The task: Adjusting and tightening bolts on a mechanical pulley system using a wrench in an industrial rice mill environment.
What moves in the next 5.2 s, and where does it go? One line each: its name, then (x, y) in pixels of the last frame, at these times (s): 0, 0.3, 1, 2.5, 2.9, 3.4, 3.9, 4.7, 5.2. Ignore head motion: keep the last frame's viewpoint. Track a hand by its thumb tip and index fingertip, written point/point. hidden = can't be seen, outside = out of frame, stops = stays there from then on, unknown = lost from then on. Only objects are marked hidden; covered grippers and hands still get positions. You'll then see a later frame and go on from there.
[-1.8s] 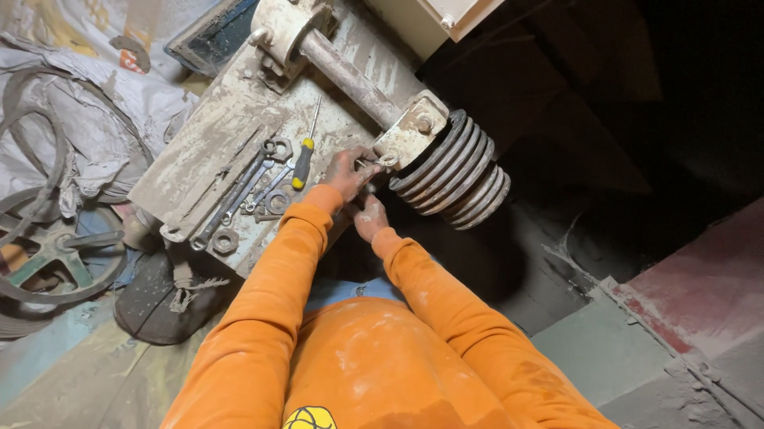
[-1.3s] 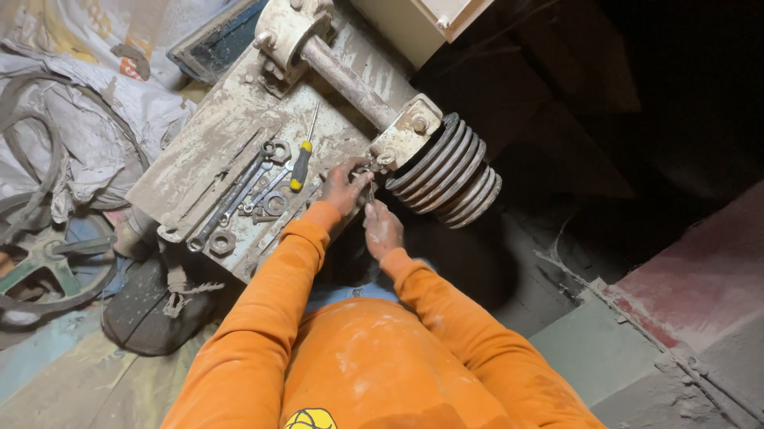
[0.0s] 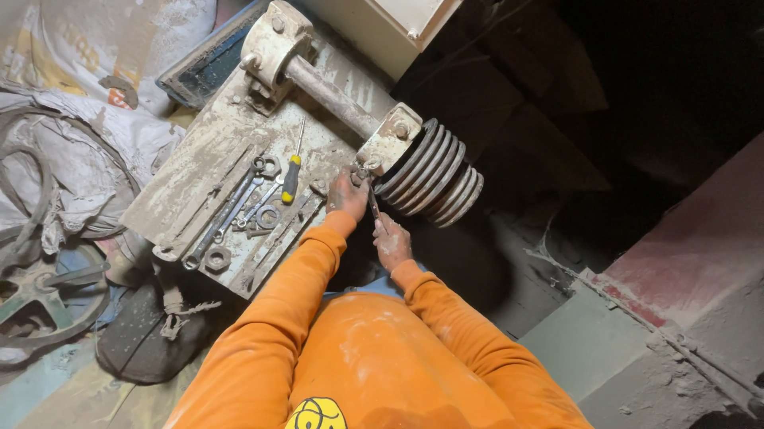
left hand: (369, 179)/(357, 169) (372, 179)/(360, 171) (367, 188)/(352, 180) (361, 183)/(356, 178) (369, 187)/(353, 169) (365, 180)/(361, 180) (362, 173)/(359, 178) (361, 181)/(343, 165) (351, 176)/(341, 170)
right hand: (377, 221)/(375, 211) (376, 225)/(374, 219) (376, 224)/(373, 218) (336, 230)/(332, 217) (367, 221)/(369, 223) (367, 218)/(363, 224) (342, 228)/(340, 220) (367, 216)/(362, 214) (369, 222)/(365, 212)

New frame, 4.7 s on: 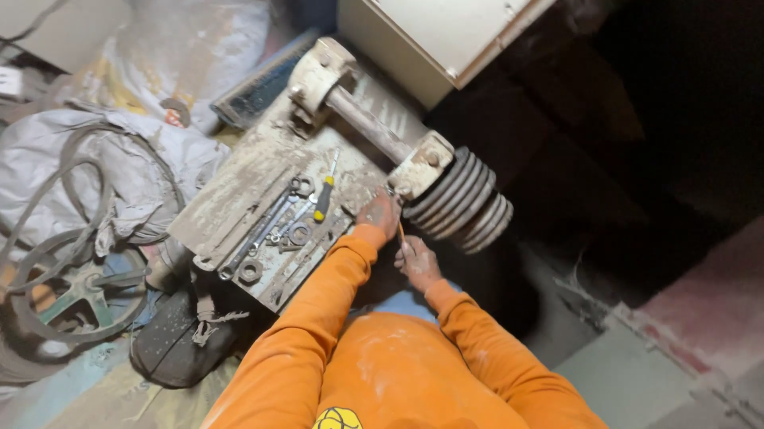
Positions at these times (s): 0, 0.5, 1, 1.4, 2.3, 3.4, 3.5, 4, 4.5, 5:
metal ring wrench: (400, 228) (401, 235) (393, 238) (367, 241) (398, 245) hidden hidden (371, 242) (395, 245) (394, 246)
left hand: (399, 209)/(382, 192) (390, 204)/(380, 197) (396, 209)/(385, 195) (377, 210)/(374, 203) (393, 213)/(376, 204) (383, 214)/(378, 212) (381, 215)/(376, 212) (378, 211)/(362, 202) (385, 215)/(368, 200) (389, 219)/(373, 204)
right hand: (403, 245)/(398, 242) (405, 252)/(402, 241) (390, 254)/(389, 253) (344, 243)/(344, 230) (404, 269)/(402, 255) (349, 256)/(351, 244) (342, 252)/(345, 236) (370, 259)/(367, 248) (401, 273)/(403, 257) (400, 270)/(398, 254)

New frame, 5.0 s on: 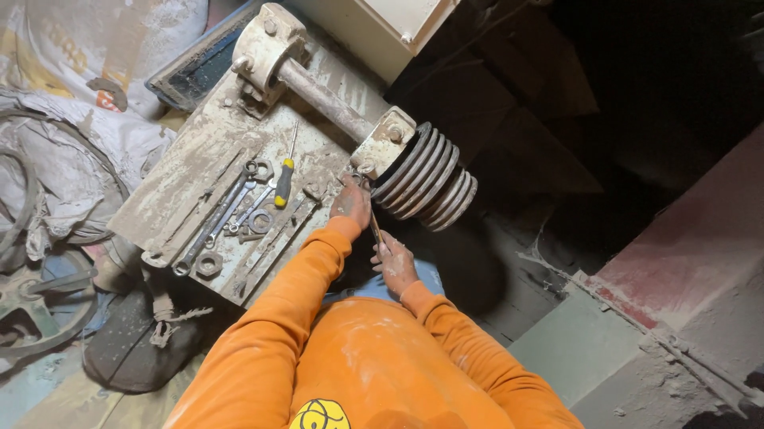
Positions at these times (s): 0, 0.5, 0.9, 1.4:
left hand: (366, 195)/(348, 181) (362, 189)/(355, 186) (357, 183)/(367, 195) (363, 182)/(372, 200)

